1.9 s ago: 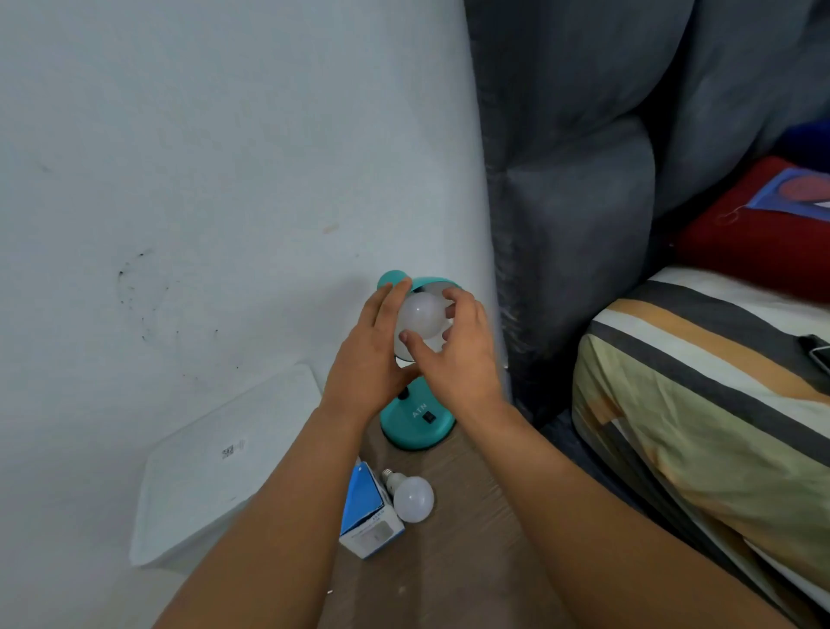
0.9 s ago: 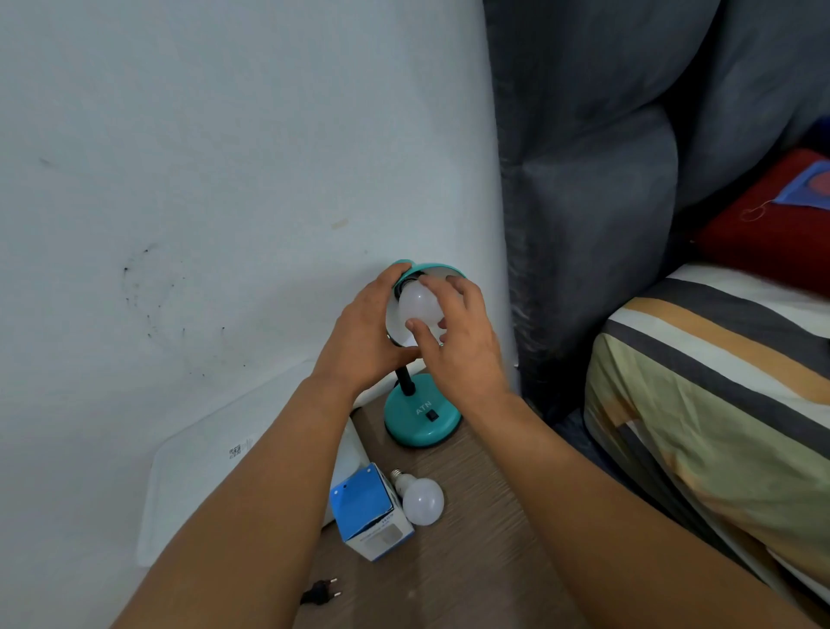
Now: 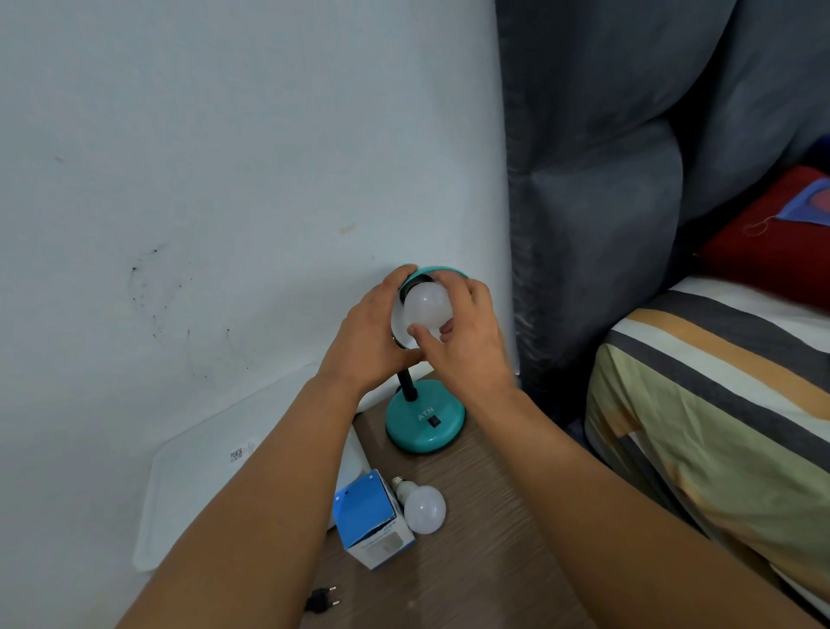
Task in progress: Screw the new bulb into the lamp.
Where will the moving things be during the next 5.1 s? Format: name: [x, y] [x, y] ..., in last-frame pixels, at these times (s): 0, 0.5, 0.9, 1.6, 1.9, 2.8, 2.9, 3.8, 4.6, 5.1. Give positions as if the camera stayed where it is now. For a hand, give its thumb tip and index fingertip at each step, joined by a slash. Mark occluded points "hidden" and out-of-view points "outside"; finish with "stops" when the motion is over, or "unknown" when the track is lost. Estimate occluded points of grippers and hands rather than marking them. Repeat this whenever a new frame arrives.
right hand: [410, 328]/[434, 279] [413, 333]/[439, 284] [410, 331]/[441, 289] [401, 323]/[442, 288] [401, 320]/[451, 289] [410, 320]/[455, 290] [408, 324]/[447, 290] [409, 326]/[448, 291] [416, 311]/[456, 304] [422, 311]/[461, 301]

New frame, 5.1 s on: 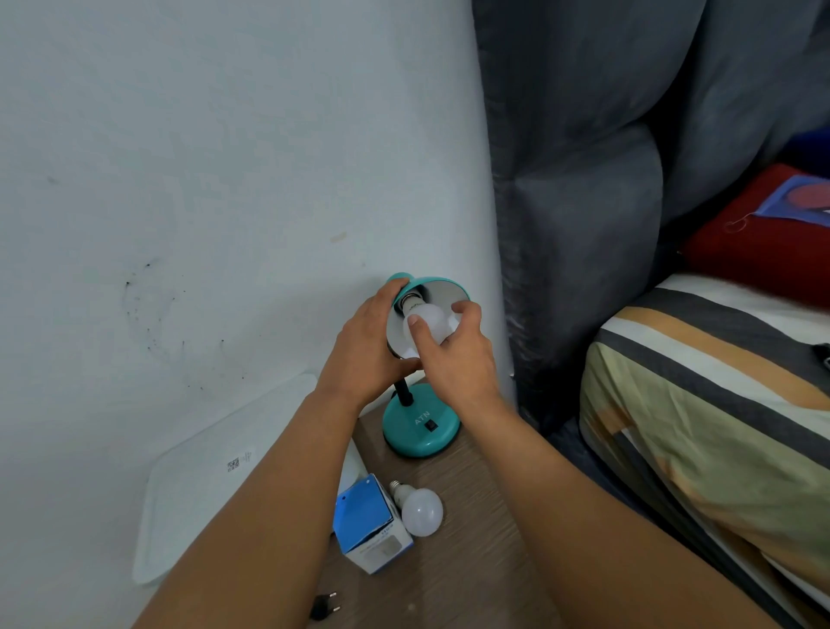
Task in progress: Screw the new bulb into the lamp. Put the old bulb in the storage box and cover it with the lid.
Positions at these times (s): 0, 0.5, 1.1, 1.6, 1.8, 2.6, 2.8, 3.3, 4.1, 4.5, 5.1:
white light bulb: [427, 322] [427, 324] [421, 324] [421, 328] [422, 325] [417, 343] stops
white storage box lid: [236, 467] [236, 467] [236, 467] [236, 467] [236, 467] [236, 467] [236, 467] [235, 467] [300, 580] outside outside
left hand: [433, 358]/[406, 281] [431, 357]/[407, 280] [432, 360]/[404, 283] [426, 360]/[406, 284] [431, 363]/[406, 287] [353, 423]/[327, 359] [263, 488]/[213, 439] [199, 546]/[151, 506] outside outside outside
right hand: [413, 316]/[451, 304] [409, 326]/[450, 316] [421, 312]/[438, 331] [397, 337]/[437, 322] [408, 315]/[425, 343] [395, 435]/[408, 419] [316, 477]/[344, 409] [271, 504]/[329, 397] outside/[370, 520] outside/[507, 608] outside/[524, 622]

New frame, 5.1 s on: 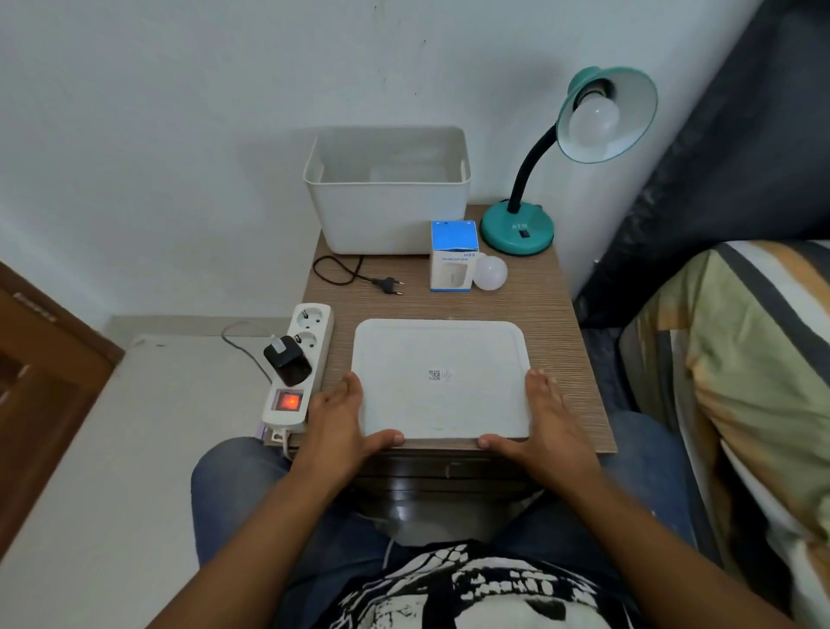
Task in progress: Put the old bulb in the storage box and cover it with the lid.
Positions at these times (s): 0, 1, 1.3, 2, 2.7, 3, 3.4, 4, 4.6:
white light bulb: [489, 271] [489, 277] [495, 268] [439, 166] [417, 185] [417, 185] [417, 185] [417, 185] hidden
white storage box lid: [442, 377] [446, 400] [446, 400] [446, 400] [446, 400] [446, 400] [444, 397] [445, 358] [403, 173]
left hand: [403, 426]/[349, 368] [362, 192]/[312, 180] [353, 188]/[333, 185] [349, 188]/[308, 169] [331, 199]/[300, 170] [377, 309]/[360, 271] [414, 442]/[365, 365] [411, 414]/[351, 328] [369, 203]/[321, 145]
right hand: [477, 435]/[532, 367] [485, 285]/[493, 254] [492, 275]/[496, 252] [444, 179]/[443, 149] [454, 185]/[460, 150] [490, 329]/[497, 293] [488, 445]/[511, 369] [495, 421]/[519, 336] [445, 203]/[471, 149]

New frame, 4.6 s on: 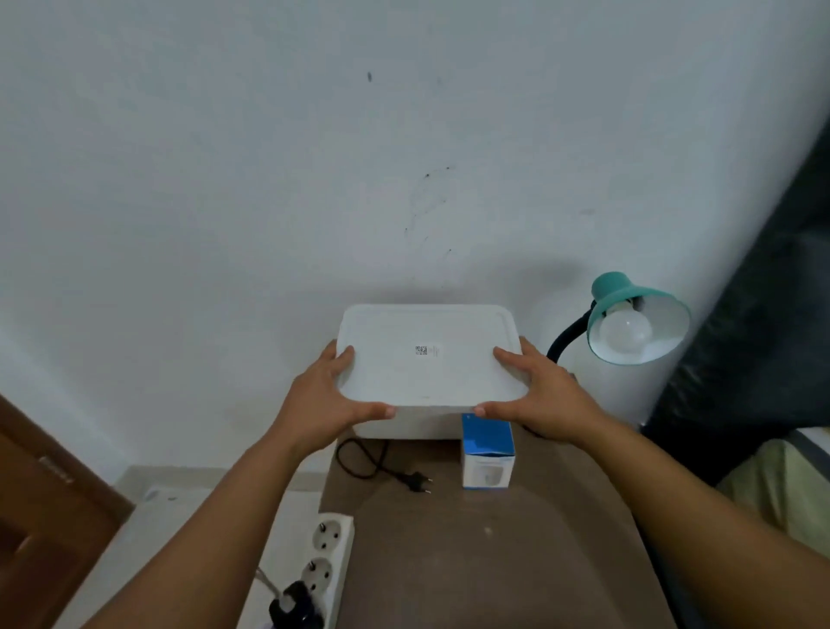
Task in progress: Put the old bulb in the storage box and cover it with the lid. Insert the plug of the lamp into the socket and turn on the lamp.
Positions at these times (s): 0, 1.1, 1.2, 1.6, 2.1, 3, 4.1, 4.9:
black lamp plug: [415, 481] [415, 481] [415, 481] [411, 476] [391, 479] [326, 536] hidden [325, 531]
left hand: [395, 410]/[349, 342] [372, 396]/[340, 348] [356, 411]/[325, 370] [315, 517]/[319, 488] [315, 535]/[326, 507] [314, 536]/[319, 510] [420, 490]/[421, 462] [561, 484]/[551, 436]
right hand: [475, 408]/[498, 341] [459, 380]/[474, 336] [451, 397]/[455, 366] [406, 480]/[403, 468] [387, 486]/[386, 476] [324, 536]/[325, 539] [497, 525]/[487, 497] [590, 466]/[583, 433]

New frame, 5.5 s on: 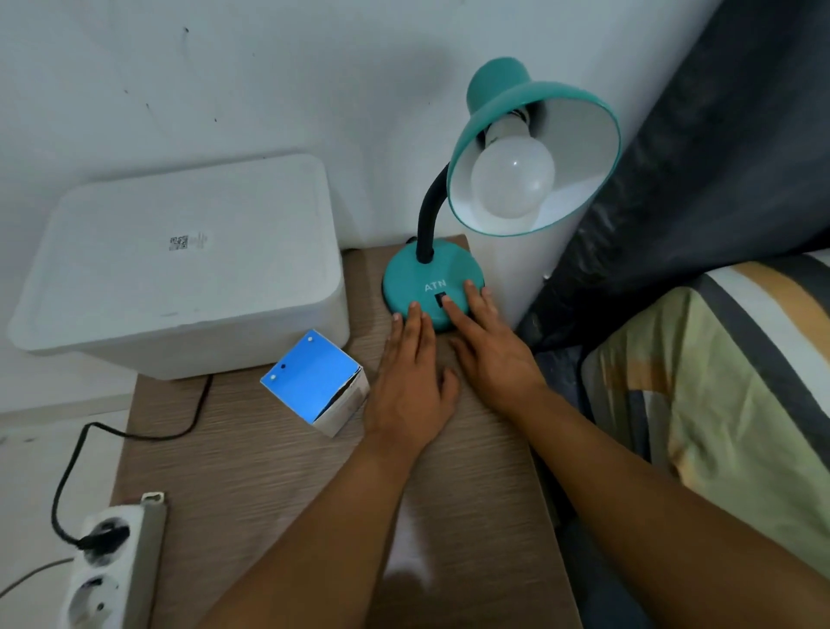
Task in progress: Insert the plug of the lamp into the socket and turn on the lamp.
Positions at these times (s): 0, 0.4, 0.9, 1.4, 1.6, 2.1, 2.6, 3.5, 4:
right hand: [454, 340]/[448, 297] [456, 341]/[445, 295] [454, 344]/[444, 295] [454, 342]/[444, 295] [454, 342]/[445, 295] [454, 342]/[445, 295] [453, 343]/[444, 295] [454, 339]/[445, 297] [463, 355]/[462, 306]

